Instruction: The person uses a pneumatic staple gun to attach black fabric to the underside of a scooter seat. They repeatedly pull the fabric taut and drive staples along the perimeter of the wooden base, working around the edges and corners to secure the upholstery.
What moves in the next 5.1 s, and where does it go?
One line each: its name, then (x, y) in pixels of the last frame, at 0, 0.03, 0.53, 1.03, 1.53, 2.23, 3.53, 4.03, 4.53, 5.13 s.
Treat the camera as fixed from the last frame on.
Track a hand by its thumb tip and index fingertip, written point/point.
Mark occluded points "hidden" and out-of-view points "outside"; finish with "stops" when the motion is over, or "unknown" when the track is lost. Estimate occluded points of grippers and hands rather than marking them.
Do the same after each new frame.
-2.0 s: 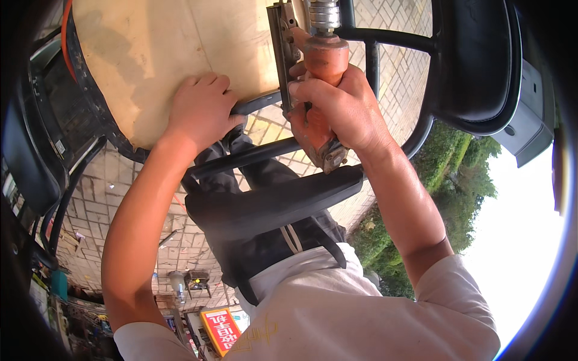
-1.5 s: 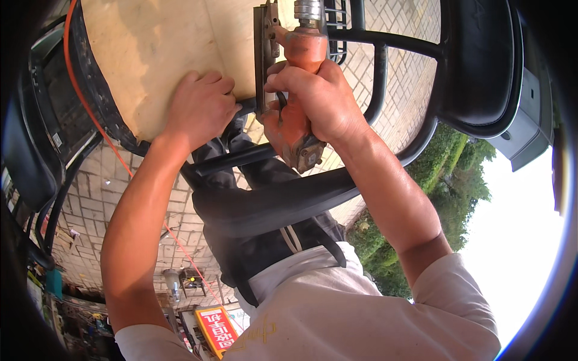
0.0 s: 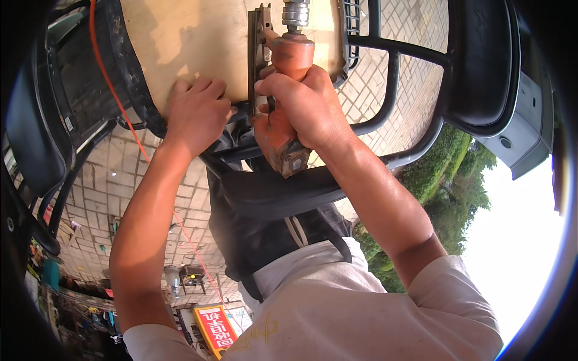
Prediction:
orange pneumatic staple gun: (282, 92) (281, 92) (272, 89) (353, 99) (272, 112) (225, 106) (230, 120) (238, 119) (212, 115) (200, 111)
black seat cover fabric: (238, 110) (237, 111) (237, 110) (225, 119) (219, 119) (149, 104) (141, 87) (144, 89) stops
left hand: (230, 112)/(221, 111) (230, 112)/(222, 111) (229, 109)/(221, 111) (214, 125)/(201, 117) (206, 119)/(197, 117) (201, 117)/(200, 118) (192, 134)/(187, 124) (196, 124)/(192, 119) stops
right hand: (268, 81)/(266, 91) (267, 82)/(265, 91) (254, 77)/(254, 88) (340, 81)/(325, 67) (257, 91)/(253, 90) (208, 93)/(214, 99) (213, 106)/(215, 107) (226, 103)/(226, 109) (199, 99)/(202, 105) (191, 97)/(199, 104)

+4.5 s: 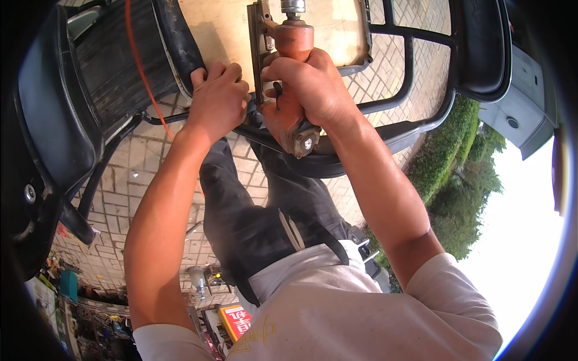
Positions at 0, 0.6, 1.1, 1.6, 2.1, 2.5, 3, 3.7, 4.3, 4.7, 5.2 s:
orange pneumatic staple gun: (286, 79) (273, 77) (337, 79) (329, 72) (307, 69) (303, 67) (388, 82) outside outside stops
black seat cover fabric: (190, 70) (190, 72) (190, 67) (202, 91) (203, 95) (203, 95) (198, 92) (209, 109) (220, 108) (224, 107) (230, 108)
left hand: (240, 100)/(240, 96) (241, 101)/(242, 96) (245, 98)/(239, 96) (268, 88)/(266, 80) (263, 87)/(263, 81) (263, 90)/(263, 84) (266, 88)/(262, 84) (229, 115)/(195, 95) (215, 116)/(204, 92) (215, 116)/(215, 100) (222, 103)/(219, 105)
right hand: (272, 67)/(269, 75) (262, 66)/(264, 74) (325, 70)/(318, 71) (314, 63)/(310, 68) (292, 60)/(292, 70) (288, 58)/(286, 68) (380, 69)/(371, 69) outside (255, 101)/(251, 86) (246, 107)/(237, 104) (242, 103)/(239, 101)

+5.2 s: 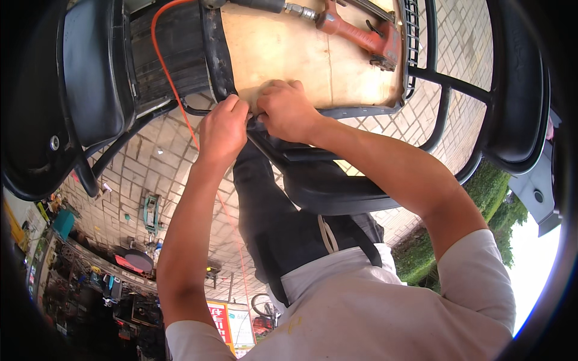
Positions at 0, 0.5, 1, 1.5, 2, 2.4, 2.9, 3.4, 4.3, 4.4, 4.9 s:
black seat cover fabric: (252, 120) (254, 108) (255, 107) (251, 108) (256, 107) (258, 107) (256, 108) (260, 106) (247, 109) stops
left hand: (246, 114)/(242, 115) (257, 120)/(254, 105) (269, 126)/(266, 114) (265, 119)/(245, 111) (262, 115)/(249, 110) (261, 116)/(249, 110) (266, 118)/(250, 110) (261, 114)/(250, 108) (258, 113)/(239, 107) stops
right hand: (265, 118)/(263, 115) (271, 110)/(278, 107) (264, 109)/(257, 96) (256, 105)/(264, 96) (269, 111)/(273, 101) (267, 109)/(272, 100) (265, 105)/(269, 99) (276, 110)/(282, 101) (255, 110)/(267, 99) (253, 110)/(267, 99) (254, 115)/(268, 107)

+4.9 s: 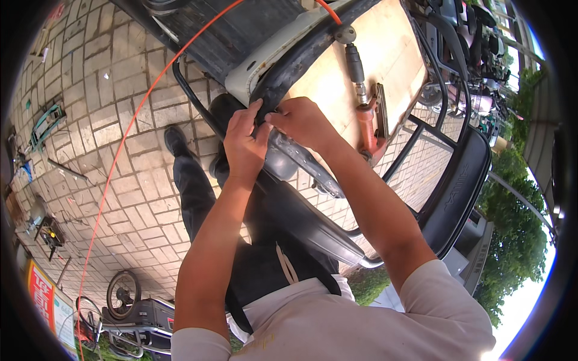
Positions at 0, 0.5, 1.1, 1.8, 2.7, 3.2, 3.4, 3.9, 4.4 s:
orange pneumatic staple gun: (371, 125) (371, 125) (371, 125) (371, 125) (371, 125) (370, 125) (382, 137) (349, 141) (325, 130)
left hand: (268, 122)/(261, 101) (270, 132)/(272, 105) (271, 126)/(276, 113) (261, 131)/(272, 105) (259, 128)/(269, 108) (261, 127)/(270, 108) (266, 125)/(276, 109) stops
right hand: (269, 121)/(281, 126) (278, 124)/(284, 124) (281, 122)/(282, 100) (280, 121)/(278, 114) (375, 135)/(382, 127) (374, 145)/(365, 138) (388, 149)/(381, 143) (358, 163)/(343, 136) (334, 142)/(314, 122)

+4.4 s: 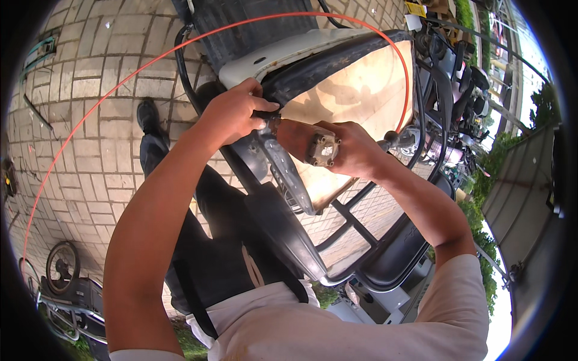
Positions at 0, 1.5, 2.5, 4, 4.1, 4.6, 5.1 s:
orange pneumatic staple gun: (321, 143) (320, 138) (322, 139) (336, 124) (333, 121) (319, 124) (317, 131)
black seat cover fabric: (269, 115) (268, 111) (271, 109) (273, 96) (270, 97) (269, 108) (269, 108)
left hand: (256, 124)/(275, 107) (258, 123)/(275, 92) (259, 128)/(280, 89) (273, 117)/(274, 114) (273, 123)/(275, 120) (273, 121)/(271, 115) (271, 103)/(266, 92)
right hand: (324, 156)/(309, 133) (325, 154)/(311, 130) (318, 153)/(314, 133) (331, 140)/(331, 132) (328, 141)/(326, 131) (314, 142)/(314, 129) (311, 147)/(315, 140)

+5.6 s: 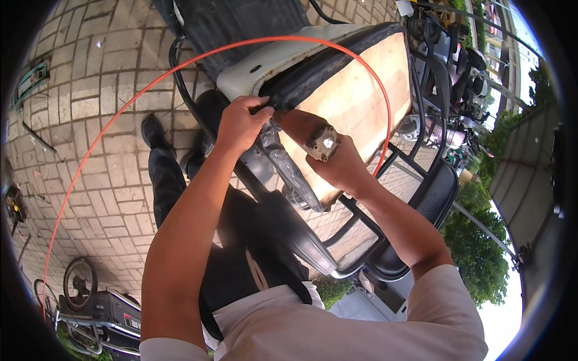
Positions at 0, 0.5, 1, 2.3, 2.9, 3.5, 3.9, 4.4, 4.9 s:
orange pneumatic staple gun: (314, 137) (312, 136) (310, 145) (319, 172) (323, 166) (314, 162) (314, 161) (315, 161) (319, 155)
black seat cover fabric: (269, 116) (268, 118) (269, 119) (263, 132) (267, 134) stops
left hand: (270, 110)/(266, 100) (264, 115)/(266, 99) (265, 115)/(267, 101) (264, 139)/(254, 103) (266, 147)/(256, 104) (265, 150)/(256, 104) (263, 148)/(256, 104) stops
right hand: (308, 154)/(311, 146) (310, 156)/(313, 145) (310, 163)/(306, 139) (321, 185)/(316, 164) (326, 181)/(322, 162) (313, 172)/(315, 158) (316, 170)/(316, 156) (314, 170)/(319, 157) (320, 165)/(317, 151)

